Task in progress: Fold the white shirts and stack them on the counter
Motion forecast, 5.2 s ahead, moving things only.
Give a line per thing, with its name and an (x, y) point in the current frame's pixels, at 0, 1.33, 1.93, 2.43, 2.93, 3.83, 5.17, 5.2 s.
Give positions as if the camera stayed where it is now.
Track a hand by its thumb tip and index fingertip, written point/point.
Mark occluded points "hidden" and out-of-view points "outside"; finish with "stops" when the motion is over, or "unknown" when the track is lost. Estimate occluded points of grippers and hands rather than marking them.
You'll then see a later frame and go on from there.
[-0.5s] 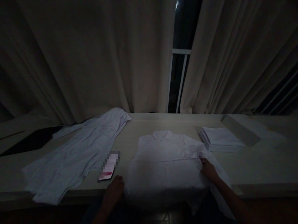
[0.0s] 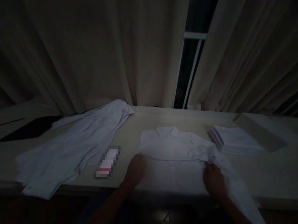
white collared shirt: (173, 165) (169, 161) (156, 161) (151, 161) (160, 161) (170, 160) stops
left hand: (145, 164)/(147, 162) (136, 153)/(136, 147) (132, 152)/(133, 150) (129, 152)/(130, 148) (127, 153)/(129, 151) (139, 154)/(140, 153) (145, 138)/(141, 137) (145, 138)/(141, 137)
right hand: (207, 171)/(206, 164) (187, 148)/(192, 143) (145, 134)/(147, 134) (138, 127)/(140, 128) (164, 135)/(165, 133) (201, 150)/(203, 152) (196, 153)/(193, 147) (196, 153)/(193, 147)

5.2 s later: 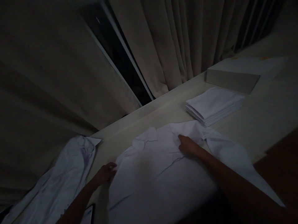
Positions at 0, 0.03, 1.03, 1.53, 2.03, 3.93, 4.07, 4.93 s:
white collared shirt: (157, 174) (158, 174) (157, 184) (157, 182) (155, 179) (129, 202) (143, 179) (146, 178)
left hand: (118, 170)/(115, 170) (118, 170)/(115, 170) (108, 221)/outside unknown
right hand: (182, 146)/(178, 140) (182, 146)/(178, 140) (181, 145)/(181, 141) (180, 140)/(179, 135) (193, 134)/(187, 127) (29, 158)/(53, 141) (93, 145)/(97, 133) (182, 127)/(177, 124)

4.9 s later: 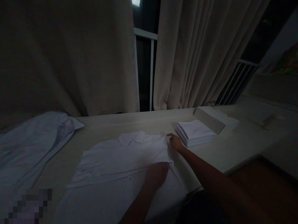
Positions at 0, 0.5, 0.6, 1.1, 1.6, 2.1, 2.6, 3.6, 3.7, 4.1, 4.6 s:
white collared shirt: (127, 175) (126, 177) (127, 177) (127, 174) (137, 165) (150, 163) (151, 163) (131, 181) (131, 180) (134, 178) (136, 179)
left hand: (168, 167)/(167, 166) (169, 167)/(169, 165) (169, 166)/(170, 162) (169, 165)/(169, 163) (166, 151)/(167, 152) (171, 138)/(166, 140) (167, 133)/(163, 133) (92, 167)/(86, 169) unknown
right hand: (171, 140)/(168, 136) (160, 134)/(161, 131) (161, 133)/(161, 131) (172, 162)/(170, 156) (175, 158)/(173, 157) (172, 157)/(172, 157) (175, 155)/(174, 154) (157, 167)/(159, 155) (158, 166)/(160, 155) (164, 158)/(165, 150) (162, 162)/(163, 150)

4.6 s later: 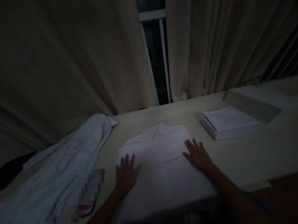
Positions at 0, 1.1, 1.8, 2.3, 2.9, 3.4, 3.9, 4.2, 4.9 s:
left hand: (139, 166)/(134, 155) (139, 133)/(136, 136) (135, 150)/(133, 142) (136, 149)/(130, 141) (136, 149)/(127, 141) stops
right hand: (185, 154)/(185, 143) (187, 149)/(185, 143) (187, 149)/(185, 144) (168, 135)/(172, 127) (168, 135)/(171, 127) (172, 134)/(175, 126) (193, 147)/(192, 138) (201, 142)/(199, 137) (194, 151)/(193, 147)

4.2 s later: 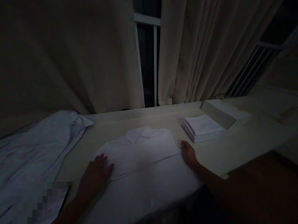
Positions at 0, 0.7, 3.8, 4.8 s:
white collared shirt: (144, 171) (143, 177) (140, 177) (140, 177)
right hand: (183, 146)/(181, 141) (177, 154)/(175, 150) (170, 158)/(171, 147) (182, 168)/(186, 156)

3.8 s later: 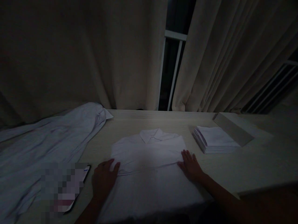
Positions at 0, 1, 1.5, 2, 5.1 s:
white collared shirt: (150, 173) (150, 173) (156, 184) (155, 191) (149, 166)
left hand: (118, 163)/(113, 160) (112, 163)/(109, 161) (103, 220)/(97, 221) outside unknown
right hand: (179, 162)/(181, 152) (191, 174)/(196, 163) (211, 205)/(211, 199) (203, 222)/(198, 218) (178, 154)/(180, 146)

